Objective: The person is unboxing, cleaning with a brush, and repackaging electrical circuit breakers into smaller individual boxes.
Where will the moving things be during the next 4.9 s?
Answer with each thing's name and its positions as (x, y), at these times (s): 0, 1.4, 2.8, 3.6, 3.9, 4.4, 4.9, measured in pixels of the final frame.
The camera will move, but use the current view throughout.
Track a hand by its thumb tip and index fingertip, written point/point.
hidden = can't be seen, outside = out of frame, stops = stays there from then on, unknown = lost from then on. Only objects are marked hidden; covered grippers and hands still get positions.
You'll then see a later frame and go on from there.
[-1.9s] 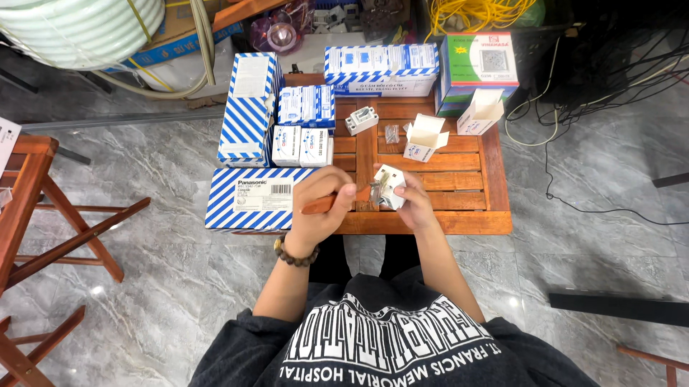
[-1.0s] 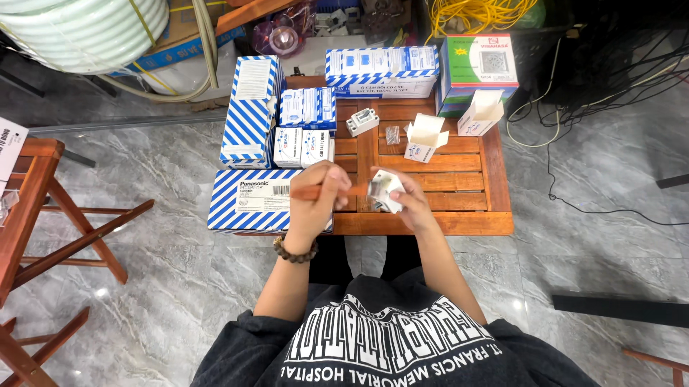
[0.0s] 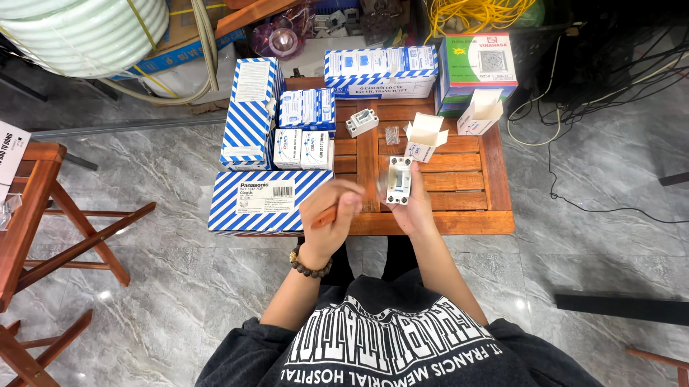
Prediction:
wooden-handled paintbrush: (351, 205) (355, 204) (346, 196) (367, 228) (375, 235) (348, 206) (360, 209)
white circuit breaker: (398, 181) (394, 182) (403, 180) (406, 182) (411, 180) (389, 174) (382, 177)
left hand: (351, 192)/(356, 213) (372, 198)/(362, 204) (347, 188)/(346, 204) (387, 221)/(379, 230) (397, 229)/(391, 238) (354, 188)/(368, 199) (365, 173)/(369, 152)
right hand: (414, 163)/(388, 163) (401, 165)/(398, 158) (421, 160)/(395, 163) (429, 164)/(392, 168) (438, 163)/(401, 166) (416, 166)/(398, 161) (376, 193)/(399, 175)

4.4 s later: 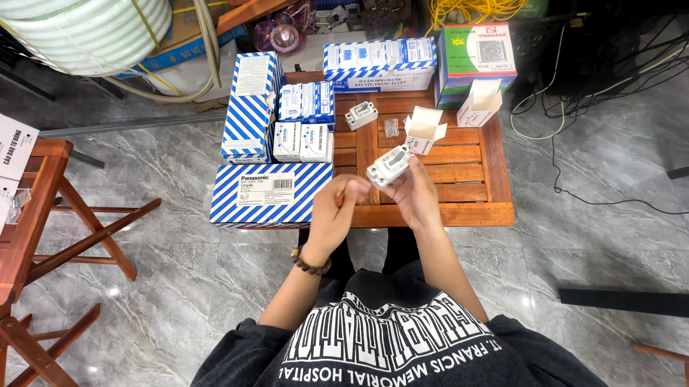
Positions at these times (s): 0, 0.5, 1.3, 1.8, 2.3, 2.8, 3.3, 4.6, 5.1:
wooden-handled paintbrush: (347, 198) (359, 202) (375, 207) (374, 206) (373, 206) (373, 206) (372, 209) hidden (332, 176)
white circuit breaker: (389, 167) (381, 169) (390, 183) (384, 177) (385, 181) (383, 179) (381, 182) (384, 176) (386, 179)
left hand: (352, 179)/(367, 191) (364, 165)/(368, 145) (375, 167)/(390, 148) (365, 162)/(379, 143) (369, 166)/(382, 148) (368, 164)/(382, 146) (368, 168)/(383, 151) (367, 164)/(377, 142) (326, 170)/(340, 169)
right hand: (416, 158)/(398, 153) (376, 185)/(399, 167) (388, 189)/(393, 157) (377, 197)/(382, 166) (377, 192)/(385, 159) (375, 204)/(386, 158) (376, 195)/(398, 142) (401, 182)/(388, 163) (398, 180)/(391, 157)

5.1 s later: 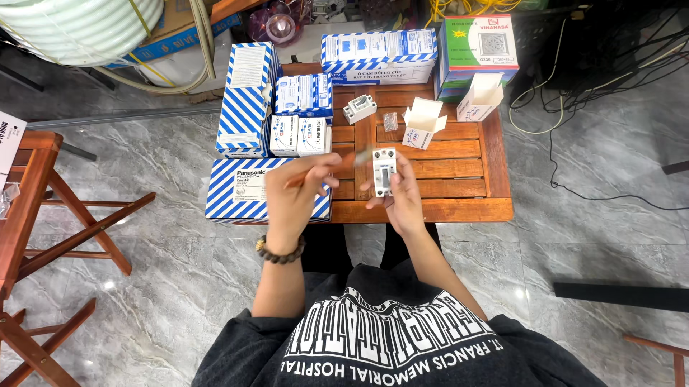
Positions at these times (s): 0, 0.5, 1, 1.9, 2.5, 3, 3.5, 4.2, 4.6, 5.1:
wooden-handled paintbrush: (331, 169) (346, 203) (359, 150) (368, 178) stops
white circuit breaker: (384, 172) (388, 170) (408, 164) (392, 178) (377, 173) (375, 164) (376, 152) (388, 158) (399, 161) (412, 163)
small white cardboard box: (421, 126) (421, 126) (421, 126) (421, 126) (415, 126) (406, 138) (393, 162) (393, 163) (393, 161) (415, 163)
left hand: (324, 163)/(338, 162) (334, 199)/(359, 199) (378, 168)/(370, 164) (384, 173)/(388, 146) (367, 176)/(362, 151) (368, 169)/(360, 147) (378, 158)/(370, 137) (390, 160)/(392, 139) (388, 174)/(388, 150) (377, 132)/(380, 122)
right hand: (396, 173)/(389, 150) (403, 167)/(397, 149) (414, 165)/(412, 146) (404, 170)/(386, 166) (412, 143)/(449, 110) (403, 154)/(417, 133) (391, 174)/(399, 150) (407, 156)/(399, 157) (409, 158)/(402, 159) (433, 158)/(429, 162)

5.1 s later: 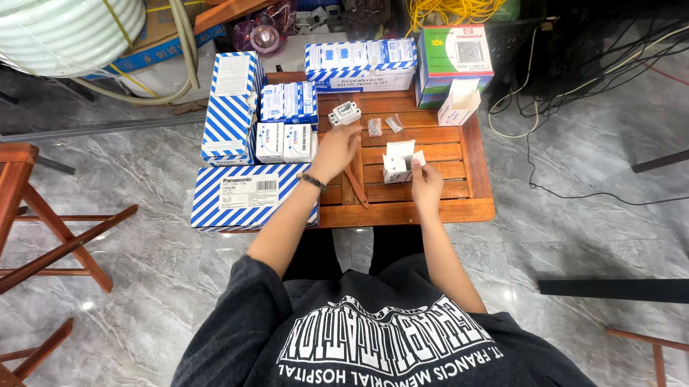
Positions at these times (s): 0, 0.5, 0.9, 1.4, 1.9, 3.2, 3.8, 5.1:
wooden-handled paintbrush: (352, 180) (352, 180) (352, 180) (352, 180) (352, 176) (363, 176) stops
small clear bag of screws: (375, 127) (375, 129) (379, 141) (388, 158) (394, 169) (390, 155) stops
left hand: (362, 137)/(365, 128) (383, 150)/(381, 136) (375, 141)/(372, 125) (369, 150)/(375, 146) (357, 185)/(360, 183) (382, 180)/(384, 171) (370, 181)/(377, 175) (362, 186)/(375, 179)
right hand: (417, 162)/(413, 166) (426, 160)/(429, 152) (426, 144)/(431, 125) (399, 134)/(375, 132) (402, 148)/(375, 145) (405, 128)/(371, 124) (404, 133)/(374, 129) (405, 128)/(371, 122)

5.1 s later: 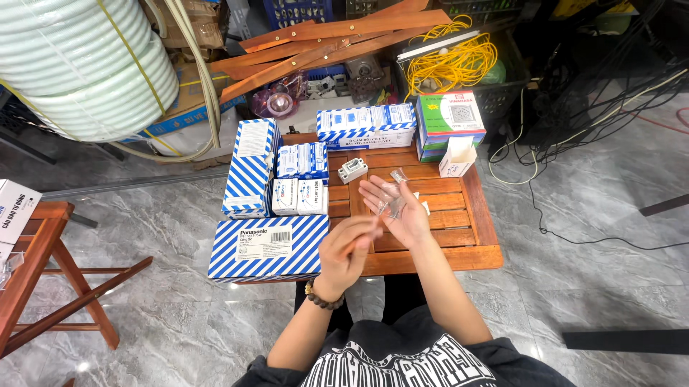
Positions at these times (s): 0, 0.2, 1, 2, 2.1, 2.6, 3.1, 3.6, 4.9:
wooden-handled paintbrush: (366, 228) (363, 233) (361, 240) (341, 235) (340, 239) (376, 227) (363, 248) (369, 217) (343, 247)
small clear bag of screws: (392, 205) (392, 205) (380, 210) (400, 191) (400, 191) (392, 200) (399, 194) (405, 199) (397, 215)
left hand: (366, 234)/(378, 226) (368, 227)/(378, 231) (379, 213)/(376, 211) (352, 221)/(356, 222) (341, 217)/(348, 219) (392, 238)/(388, 236) (381, 235)/(385, 250) (399, 213)/(394, 202) (390, 220)/(393, 218)
right hand: (405, 180)/(373, 175) (407, 180)/(376, 175) (400, 188)/(374, 178) (414, 169)/(382, 167) (414, 169)/(381, 169) (402, 175)/(368, 177) (415, 171)/(382, 167) (424, 175)/(385, 169) (395, 209)/(393, 198)

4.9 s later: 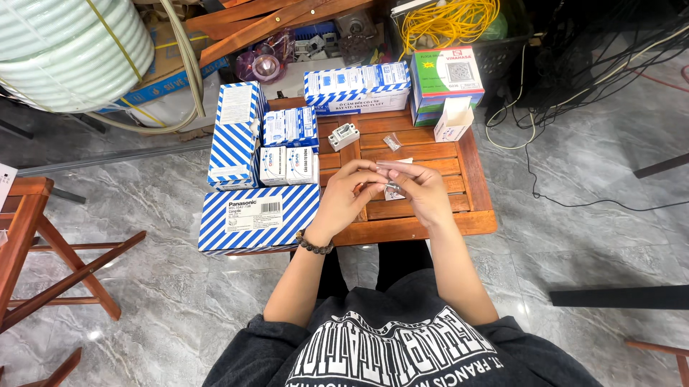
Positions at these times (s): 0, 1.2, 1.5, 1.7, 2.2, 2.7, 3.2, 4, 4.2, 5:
wooden-handled paintbrush: (334, 212) (333, 209) (342, 198) (344, 196) (351, 196) (360, 190) (364, 183) (358, 225) (355, 237) (352, 226)
white circuit breaker: hidden hidden hidden hidden (395, 184) (395, 184) (395, 184) (366, 197) (367, 195) hidden
small white cardboard box: (397, 184) (397, 184) (397, 184) (397, 184) (397, 184) (413, 174) (409, 178) (372, 194) stops
small clear bag of screws: (390, 178) (386, 181) (382, 181) (381, 181) (405, 177) (407, 181) (406, 182) (378, 196) (379, 194) hidden
left hand: (383, 184)/(386, 181) (376, 181)/(381, 175) (376, 177)/(377, 174) (374, 178)/(367, 170) (395, 171)/(401, 169) (401, 174)/(399, 177) (375, 167)/(376, 161) (369, 207)/(361, 202) (351, 196)/(353, 185) (367, 202)/(368, 184)
right hand: (388, 173)/(386, 161) (388, 177)/(384, 173) (388, 177)/(382, 173) (387, 182)/(384, 175) (414, 171)/(409, 168) (415, 177)/(424, 165) (428, 175)/(420, 170) (387, 197)/(383, 187) (392, 191)/(385, 184) (383, 195)/(382, 183)

